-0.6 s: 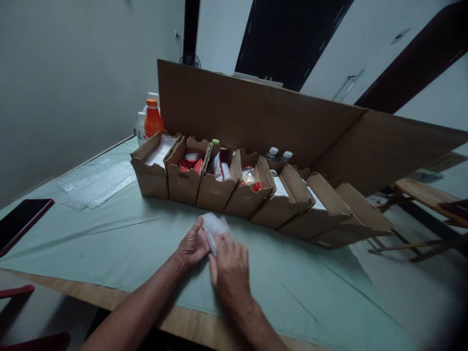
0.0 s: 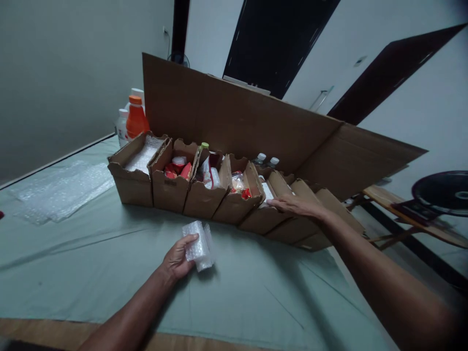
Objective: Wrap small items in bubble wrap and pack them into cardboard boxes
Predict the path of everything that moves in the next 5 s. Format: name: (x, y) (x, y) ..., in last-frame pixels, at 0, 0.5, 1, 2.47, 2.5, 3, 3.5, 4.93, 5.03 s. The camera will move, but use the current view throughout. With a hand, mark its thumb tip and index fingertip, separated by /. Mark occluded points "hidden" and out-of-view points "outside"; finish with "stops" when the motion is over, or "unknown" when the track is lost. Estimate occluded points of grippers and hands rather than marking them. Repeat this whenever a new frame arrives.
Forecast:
bunch of bubble wrap pieces: (199, 245) (198, 245) (201, 245) (206, 241) (204, 241) (179, 243) (177, 239) (160, 237) (159, 237)
small folded bubble wrap piece: (268, 193) (272, 192) (278, 192) hidden hidden hidden hidden hidden hidden
small folded bubble wrap piece: hidden hidden hidden (241, 195) (226, 209) hidden hidden hidden hidden
left hand: (199, 235)/(200, 231) (200, 236)/(202, 232) (202, 235)/(201, 231) (199, 224)/(205, 227) (198, 224)/(206, 228) (178, 237)/(180, 236) (172, 233)/(179, 229) unknown
right hand: (267, 196)/(278, 208) (260, 208)/(261, 216) (288, 201)/(283, 200) (248, 210)/(247, 210) (241, 221)/(238, 222) (222, 181)/(218, 182) unknown

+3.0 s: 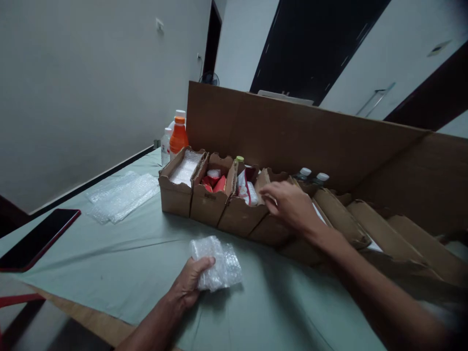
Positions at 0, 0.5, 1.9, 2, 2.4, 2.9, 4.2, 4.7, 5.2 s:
bunch of bubble wrap pieces: (216, 263) (214, 258) (196, 253) (195, 253) (193, 257) (220, 280) (228, 266) (226, 274) (217, 278)
long bubble wrap strip: (186, 167) (186, 167) (186, 167) (186, 167) (186, 167) (186, 167) (184, 159) (221, 170) (249, 321)
small rolled bubble wrap piece: (214, 174) (214, 174) hidden hidden (247, 227) (242, 284) hidden hidden hidden

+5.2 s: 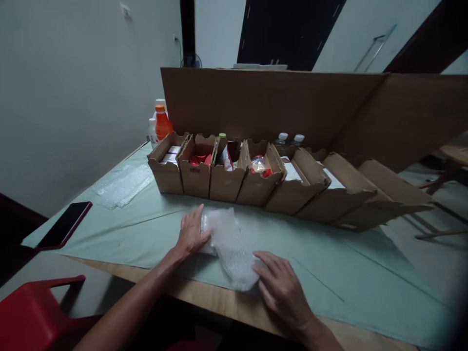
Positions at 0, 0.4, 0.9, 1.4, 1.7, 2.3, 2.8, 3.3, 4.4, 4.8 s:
bunch of bubble wrap pieces: (212, 232) (215, 232) (210, 228) (191, 213) (120, 183) (134, 177) (138, 176) (142, 176) (138, 180) (138, 180)
long bubble wrap strip: (233, 249) (272, 237) (231, 242) (193, 216) (122, 183) (135, 174) (139, 173) (142, 172) hidden hidden
left hand: (209, 227)/(202, 205) (207, 227)/(188, 207) (210, 230)/(194, 211) (190, 213)/(186, 201) (114, 179)/(116, 175) (125, 168)/(127, 165) (123, 164)/(120, 160) (142, 176)/(141, 175) (144, 152)/(140, 142) (147, 186)/(147, 174)
right hand: (267, 271)/(255, 267) (300, 261)/(297, 253) (254, 262)/(247, 256) (198, 228)/(199, 211) (136, 196)/(139, 174) (147, 209)/(146, 199) (144, 212)/(142, 200) (144, 210)/(142, 205) (149, 205)/(147, 196) (148, 208)/(143, 202)

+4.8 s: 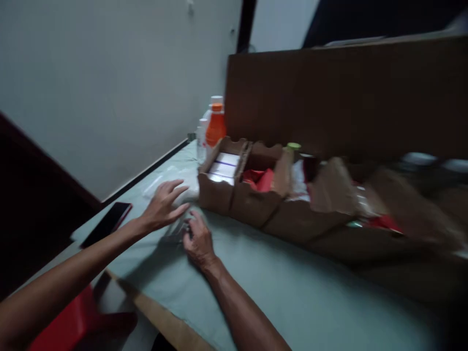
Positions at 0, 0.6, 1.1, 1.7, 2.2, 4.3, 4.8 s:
cardboard box with red packets: outside outside outside outside (454, 319) stops
left hand: (187, 204)/(189, 190) (257, 315)/(266, 295) (268, 340)/(281, 321) (275, 345)/(281, 323) outside/(383, 346) (207, 299)/(209, 286) (178, 196)/(176, 187)
right hand: (184, 230)/(179, 221) outside/(344, 345) outside outside unknown

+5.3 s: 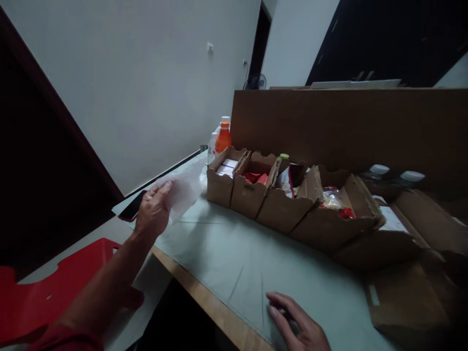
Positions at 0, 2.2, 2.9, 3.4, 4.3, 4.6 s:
long bubble wrap strip: (181, 191) hidden (264, 288) (285, 298) (289, 302) (279, 293)
left hand: (171, 182)/(176, 182) (184, 207)/(184, 200) (215, 247)/(213, 236) (224, 254)/(219, 229) (244, 291)/(255, 275) (227, 263)/(228, 250)

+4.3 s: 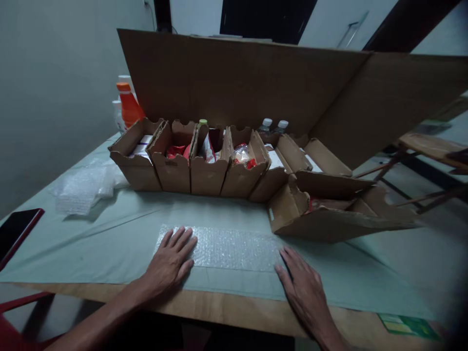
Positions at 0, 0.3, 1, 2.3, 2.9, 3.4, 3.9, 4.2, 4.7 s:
long bubble wrap strip: (223, 249) (212, 248) (216, 253) (59, 225) (59, 235) stops
short bubble wrap sheet: hidden hidden hidden hidden hidden (29, 187) (61, 297) (216, 226) (219, 244)
left hand: (190, 259)/(198, 240) (168, 244)/(169, 231) (164, 247)/(165, 233) unknown
right hand: (277, 265)/(275, 251) (259, 245)/(252, 233) (261, 245)/(262, 247) (136, 207)/(133, 204) (155, 210)/(149, 210) (141, 212)/(133, 186) unknown

